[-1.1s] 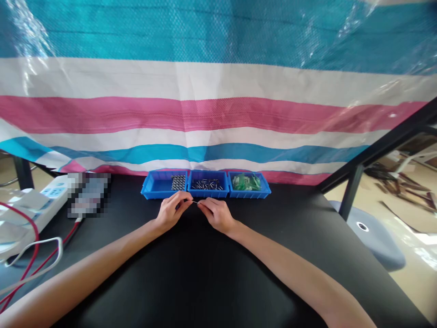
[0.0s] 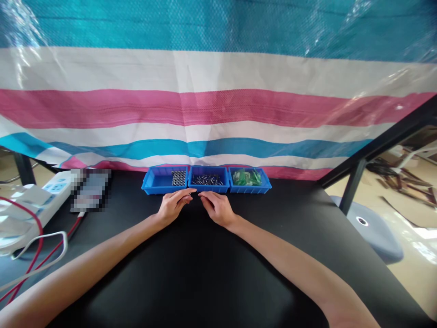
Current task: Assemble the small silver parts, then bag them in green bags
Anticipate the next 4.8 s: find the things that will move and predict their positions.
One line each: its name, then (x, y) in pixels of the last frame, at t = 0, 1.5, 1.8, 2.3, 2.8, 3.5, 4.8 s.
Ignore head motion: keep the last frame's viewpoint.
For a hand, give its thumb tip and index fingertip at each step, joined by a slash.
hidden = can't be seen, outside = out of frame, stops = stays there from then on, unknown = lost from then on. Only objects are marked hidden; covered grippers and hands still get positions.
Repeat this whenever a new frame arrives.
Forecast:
small silver tube: hidden (196, 202) (206, 185) hidden hidden hidden hidden
right hand: (203, 199)/(198, 197) (198, 205)/(197, 206) (209, 192)/(209, 198) (210, 189)/(210, 197) (205, 194)/(206, 201) (203, 196)/(203, 203) (199, 204)/(197, 204)

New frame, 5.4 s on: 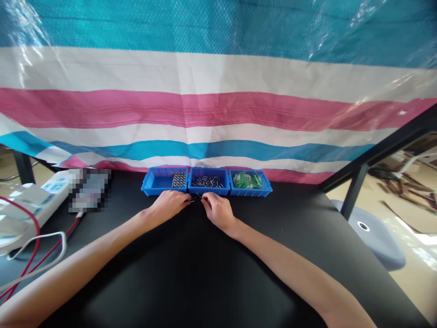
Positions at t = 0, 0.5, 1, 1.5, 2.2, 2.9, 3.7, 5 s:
left hand: (189, 201)/(190, 200) (196, 197)/(195, 192) (193, 198)/(195, 196) (189, 196)/(189, 189) stops

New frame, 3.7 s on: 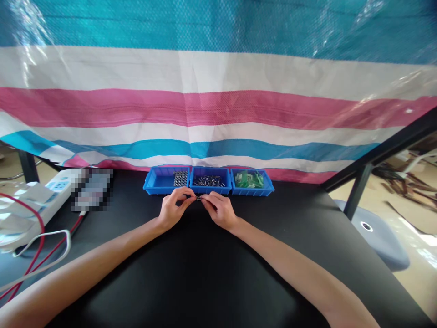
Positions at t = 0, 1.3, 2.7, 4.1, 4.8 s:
left hand: (193, 198)/(192, 192) (193, 198)/(190, 191) (194, 199)/(191, 193) (193, 197)/(194, 195) (198, 201)/(199, 199)

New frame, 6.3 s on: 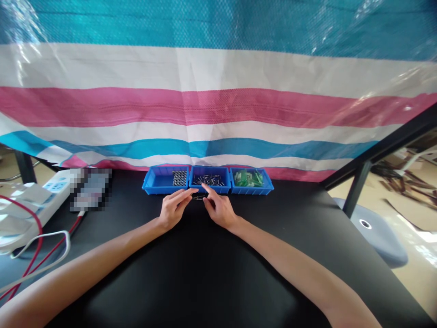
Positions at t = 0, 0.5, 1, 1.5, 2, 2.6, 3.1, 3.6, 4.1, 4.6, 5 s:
left hand: (190, 197)/(196, 190) (196, 201)/(195, 192) (196, 197)/(202, 189) (196, 198)/(201, 182) (198, 198)/(203, 188) (196, 197)/(199, 186) (197, 198)/(202, 187) (195, 196)/(197, 193) (193, 198)/(196, 195) (188, 195)/(193, 190) (191, 196)/(195, 189)
right hand: (205, 199)/(202, 185) (202, 203)/(198, 201) (205, 199)/(201, 201) (202, 203)/(198, 202) (201, 204)/(201, 209) (203, 202)/(203, 207) (204, 201)/(202, 205) (205, 199)/(202, 203) (202, 199)/(201, 202) (202, 199)/(202, 204) (205, 198)/(201, 195)

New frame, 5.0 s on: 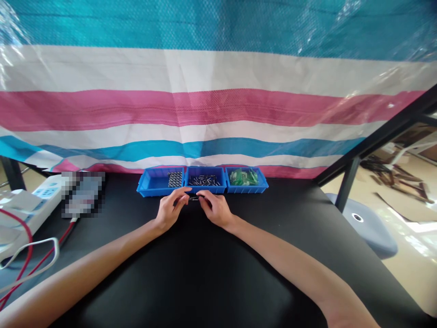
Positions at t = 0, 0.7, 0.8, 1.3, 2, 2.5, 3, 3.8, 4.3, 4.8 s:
small silver tube: hidden hidden hidden (194, 200) (209, 184) hidden hidden hidden hidden hidden
right hand: (201, 199)/(196, 195) (200, 201)/(197, 202) (200, 200)/(197, 202) (197, 204)/(195, 205) (209, 188)/(210, 197) (201, 194)/(200, 197) (197, 203)/(196, 203) (197, 199)/(198, 199) (199, 199)/(196, 196) (195, 204)/(193, 202)

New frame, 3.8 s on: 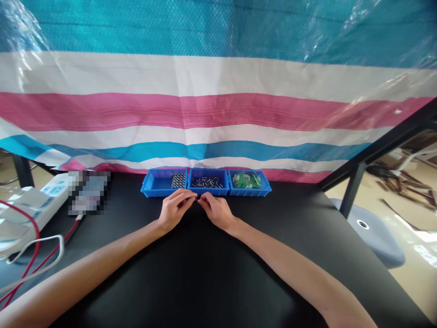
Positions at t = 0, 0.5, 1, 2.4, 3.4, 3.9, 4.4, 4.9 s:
right hand: (200, 200)/(200, 201) (202, 200)/(198, 198) (198, 205)/(196, 203) (208, 201)/(203, 191) (208, 201)/(203, 189) (204, 202)/(201, 197) (204, 200)/(203, 200) (202, 201)/(201, 202)

